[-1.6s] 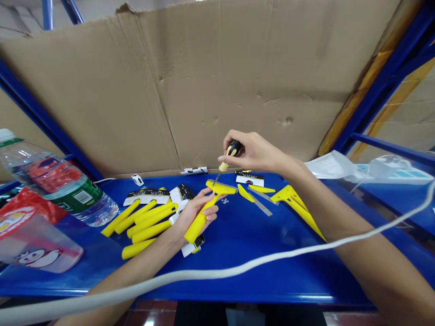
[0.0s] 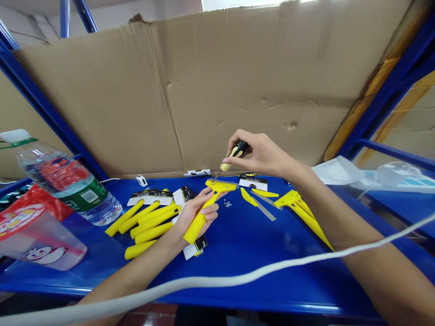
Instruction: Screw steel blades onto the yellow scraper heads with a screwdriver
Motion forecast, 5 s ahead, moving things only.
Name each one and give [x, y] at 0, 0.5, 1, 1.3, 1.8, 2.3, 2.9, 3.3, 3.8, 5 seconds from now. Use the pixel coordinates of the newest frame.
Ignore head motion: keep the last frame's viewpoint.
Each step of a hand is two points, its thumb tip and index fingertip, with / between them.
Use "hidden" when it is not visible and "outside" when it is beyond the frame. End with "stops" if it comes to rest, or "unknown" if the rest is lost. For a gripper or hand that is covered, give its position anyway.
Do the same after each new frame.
black and yellow screwdriver: [232, 157] [232, 157] [234, 157] [232, 159] [231, 160] [233, 158] [233, 158] [233, 158] [232, 160] [228, 165]
right hand: [224, 162]/[233, 153] [224, 164]/[233, 154] [226, 162]/[235, 153] [225, 166]/[232, 156] [225, 169]/[232, 159] [227, 166]/[233, 155] [228, 165]/[234, 155] [228, 166]/[234, 156] [228, 168]/[233, 158] [223, 166]/[226, 162]

